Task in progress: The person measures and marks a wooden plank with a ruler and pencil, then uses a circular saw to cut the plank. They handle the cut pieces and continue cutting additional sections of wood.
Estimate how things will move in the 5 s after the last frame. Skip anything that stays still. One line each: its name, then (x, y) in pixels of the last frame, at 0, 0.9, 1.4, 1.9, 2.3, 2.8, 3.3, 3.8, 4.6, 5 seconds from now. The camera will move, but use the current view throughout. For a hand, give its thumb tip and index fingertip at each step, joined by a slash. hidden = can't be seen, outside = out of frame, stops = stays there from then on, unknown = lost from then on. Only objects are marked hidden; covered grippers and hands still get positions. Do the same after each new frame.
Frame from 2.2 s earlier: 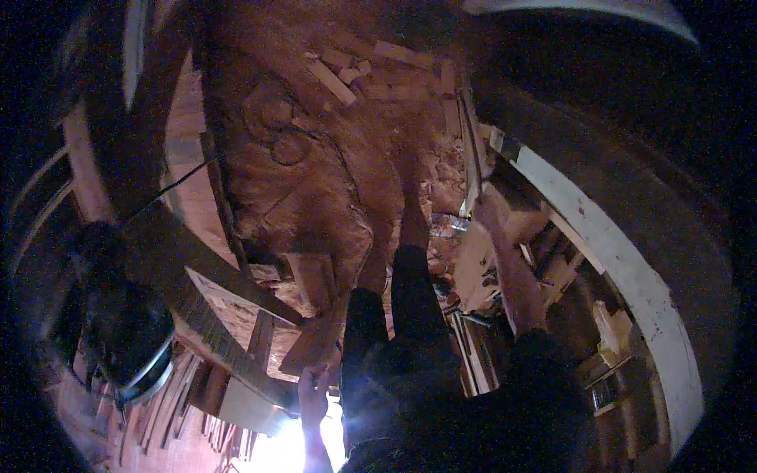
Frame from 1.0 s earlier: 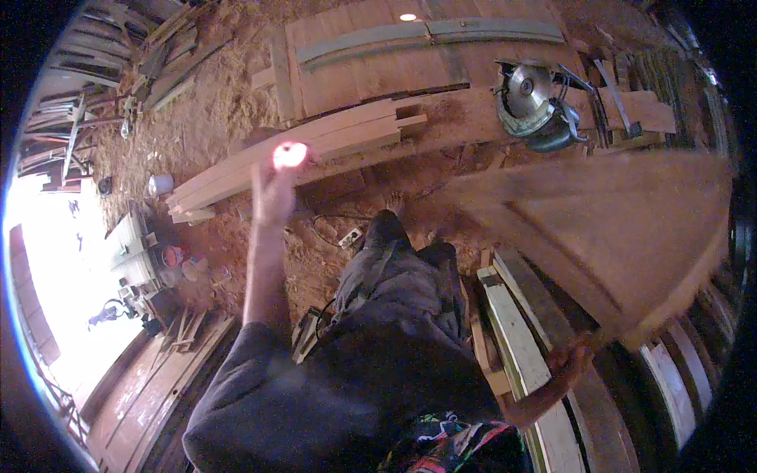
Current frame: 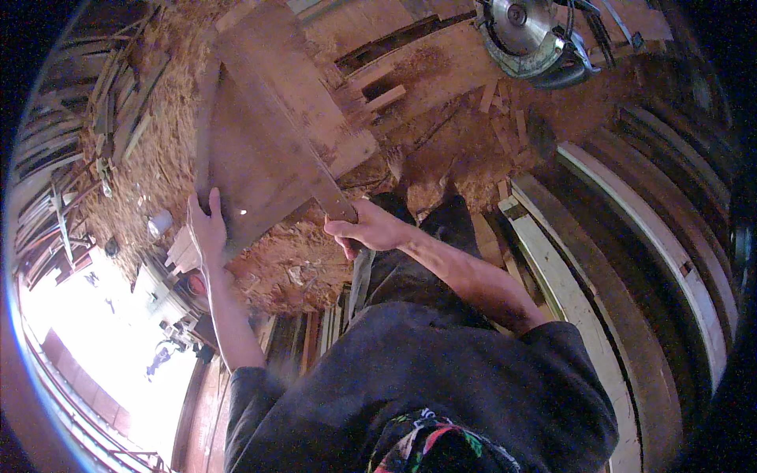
triangular wooden saw guide: (274, 130) (274, 113) (277, 119) (275, 115) (278, 115) (283, 103) (286, 107) (297, 112) (300, 131) (307, 144)
circular saw: (532, 38) (532, 38) (526, 24) (546, 7) (574, 98) (468, 196) (376, 213) (389, 229) (391, 220) (399, 219)
left hand: (213, 190)/(194, 189) (212, 174)/(201, 177) (210, 170)/(196, 174) (213, 166)/(201, 175) (214, 166)/(205, 177) (218, 151)/(207, 162) (228, 132)/(219, 147) (236, 137)/(223, 148) (246, 152)/(234, 162) (253, 164)/(240, 173)
right hand: (327, 228)/(335, 236) (401, 188)/(397, 178) (539, 77)/(533, 61) (560, 68)/(541, 45) (589, 137)/(585, 112) (520, 217)/(527, 197) (440, 206)/(442, 176) (440, 209)/(446, 189) (443, 204)/(449, 180) (436, 202)/(442, 175)

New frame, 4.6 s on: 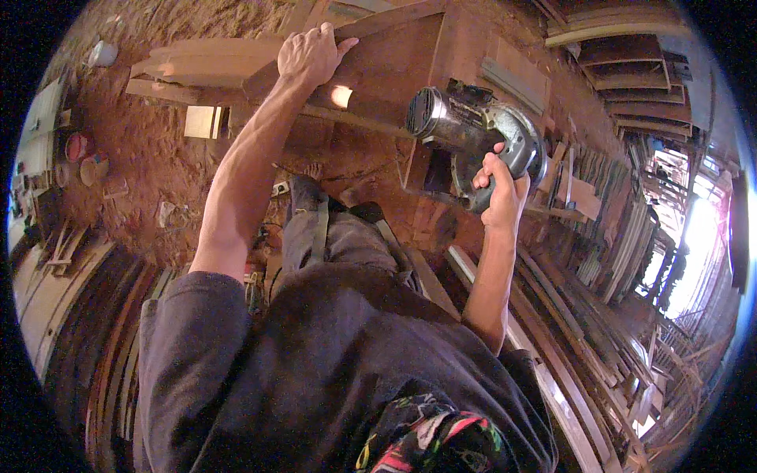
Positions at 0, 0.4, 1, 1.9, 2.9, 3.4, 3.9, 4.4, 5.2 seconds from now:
triangular wooden saw guide: (396, 69) (392, 78) (384, 96) (381, 137) (375, 104) (360, 97) (358, 101) (354, 102) (351, 97)
circular saw: (479, 136) (482, 138) (481, 138) (483, 113) (531, 257) (537, 186) (516, 167) (508, 162) (506, 164)
left hand: (357, 41)/(322, 38) (353, 51)/(318, 47) (346, 65)/(311, 63) (338, 106)/(307, 100) (309, 89)/(283, 73) (301, 85)/(277, 69) (295, 85)/(276, 68) (292, 86)/(272, 67) (288, 80)/(266, 66)
right hand: (490, 154)/(496, 147) (490, 150)/(496, 142) (489, 148)/(494, 137) (489, 113)/(489, 107) (518, 270)/(522, 269) (524, 212)/(530, 195) (524, 189)/(523, 170) stops

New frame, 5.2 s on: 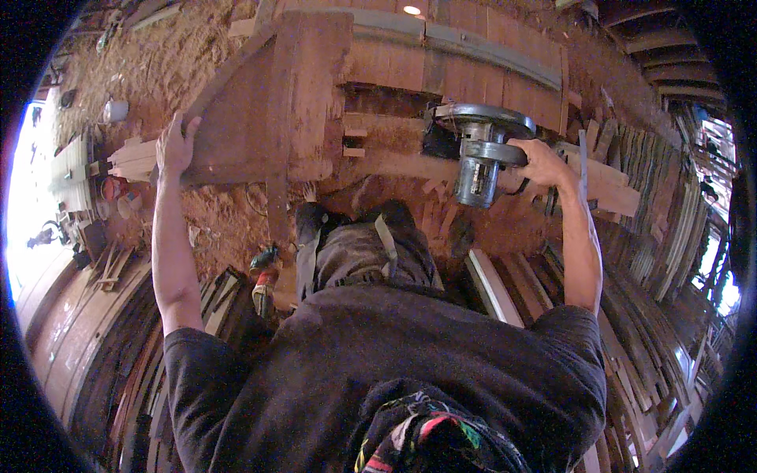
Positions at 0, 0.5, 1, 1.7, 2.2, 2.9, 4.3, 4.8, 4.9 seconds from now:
triangular wooden saw guide: (272, 109) (262, 115) (262, 111) (540, 273) (488, 345) (422, 290) hidden hidden hidden
stack of notched wooden planks: (135, 160) (135, 160) (135, 160) (135, 160) (135, 160) (239, 123) (144, 159) (202, 133) (230, 137)
left hand: (196, 119)/(182, 111) (196, 117)/(181, 113) (193, 114)/(181, 109) (181, 120)/(173, 112) (170, 122)/(166, 121) (186, 105)/(187, 105) (110, 195)/(102, 175) (232, 146)/(227, 80) (268, 147)/(278, 86)
right hand: (516, 173)/(506, 144) (478, 164)/(477, 150) (264, 182)/(259, 185) (518, 322)/(499, 313) (454, 350)/(452, 342) (413, 295)/(411, 295) (433, 288)/(427, 289) (439, 253)/(431, 252) (440, 253)/(433, 251)

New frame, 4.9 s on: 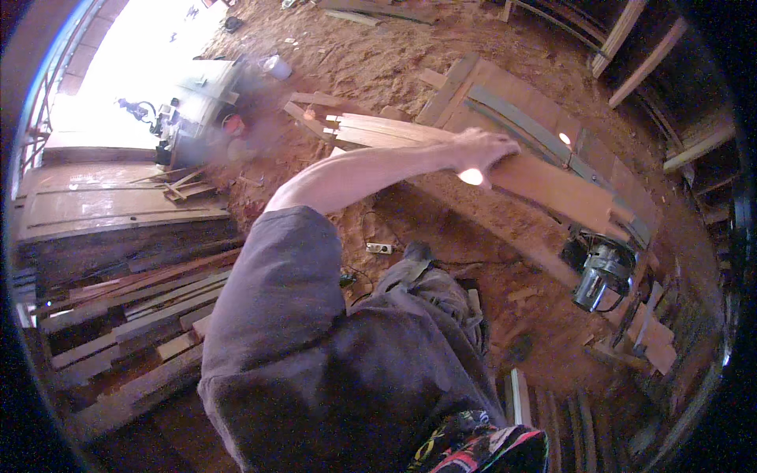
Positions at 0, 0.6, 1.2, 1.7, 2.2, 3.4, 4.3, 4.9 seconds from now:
triangular wooden saw guide: hidden (491, 426) (571, 325) (465, 183) (460, 159) (458, 164) (456, 167) (427, 151)
stack of notched wooden planks: (479, 160) (445, 162) (451, 164) (542, 228) stops
left hand: (485, 186)/(515, 150) (451, 190)/(482, 168) (435, 164)/(449, 139) (415, 137)/(410, 120) (419, 124)/(406, 113) (418, 130)/(409, 113) (423, 128)/(406, 113) (397, 117)/(379, 110)
right hand: (509, 351)/(503, 346) (497, 391)/(495, 385) (514, 389)/(512, 379) (454, 247)/(444, 243) (537, 245)/(556, 233) (582, 222)/(562, 208) (584, 223)/(568, 211) (572, 215)/(559, 208)

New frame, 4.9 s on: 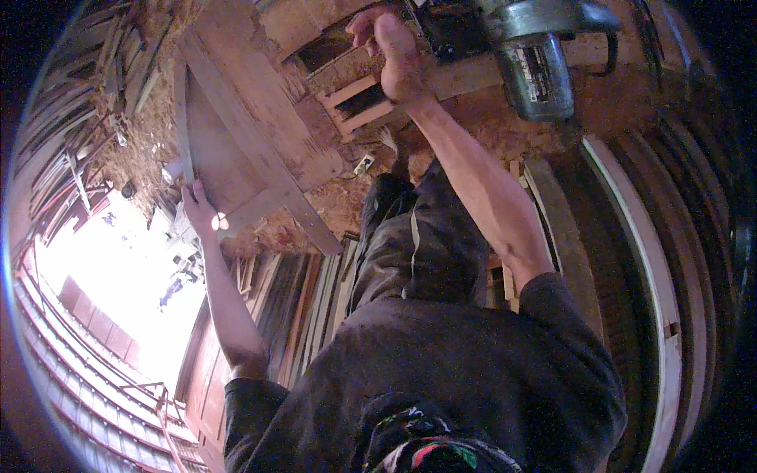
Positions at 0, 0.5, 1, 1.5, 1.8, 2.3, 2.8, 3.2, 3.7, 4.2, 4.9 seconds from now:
triangular wooden saw guide: (248, 136) (248, 141) (249, 144) (248, 142) (254, 141) (270, 124) (274, 114) (280, 121) (280, 120) (282, 122) (281, 111)
circular saw: (532, 35) (532, 35) (532, 35) (532, 35) (532, 35) (532, 35) (532, 35) (512, 19) (512, 18) (511, 19) (531, 219)
left hand: (195, 183)/(192, 185) (196, 185)/(187, 186) (198, 185)/(186, 181) (196, 181)/(188, 180) (198, 182)/(191, 179) (204, 169)/(193, 167) (210, 165)/(205, 173) (210, 165)/(204, 170) (211, 165)/(202, 169) (209, 165)/(204, 169) (214, 159)/(208, 167)
right hand: (376, 18)/(357, 30) (403, 9)/(381, 25) (400, 5)/(379, 30) outside/(377, 23) (430, 41)/(422, 67) (403, 127)/(409, 117) (582, 34)/outside (588, 36)/outside (588, 45)/outside (583, 44)/outside (609, 210)/(624, 175)

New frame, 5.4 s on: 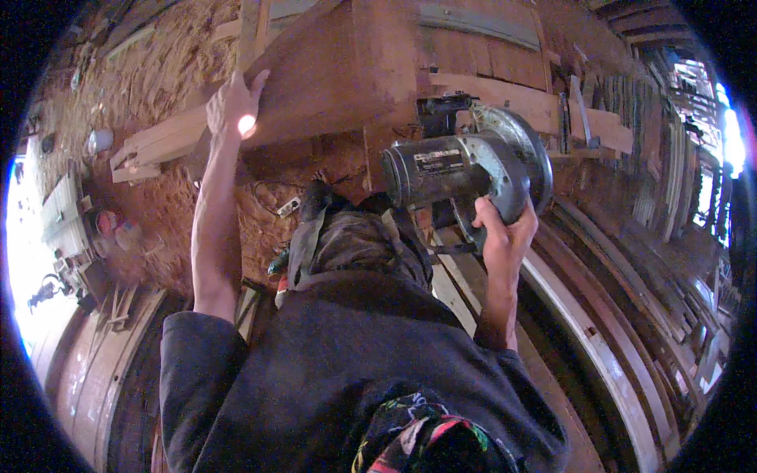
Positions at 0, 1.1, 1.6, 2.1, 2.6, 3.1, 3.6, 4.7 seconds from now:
triangular wooden saw guide: (329, 77) (327, 85) (336, 82) (334, 97) (337, 119) (342, 129) (343, 130) (362, 122)
circular saw: (475, 163) (410, 155) (396, 167) (398, 176) (406, 189) (418, 116) (451, 173) (538, 324)
left hand: (264, 72)/(238, 84) (268, 77)/(243, 91) (270, 86)/(246, 99) (272, 98)/(247, 108) (277, 118)/(252, 126) (278, 124)/(252, 132) (271, 130)/(245, 137) (285, 129)/(244, 115)
right hand: (481, 199)/(490, 189) (432, 169)/(437, 156) (433, 175)/(442, 169) (432, 172)/(441, 164) (433, 160)/(440, 149) (430, 81)/(431, 79) (471, 136)/(473, 135) (526, 327)/(536, 320)

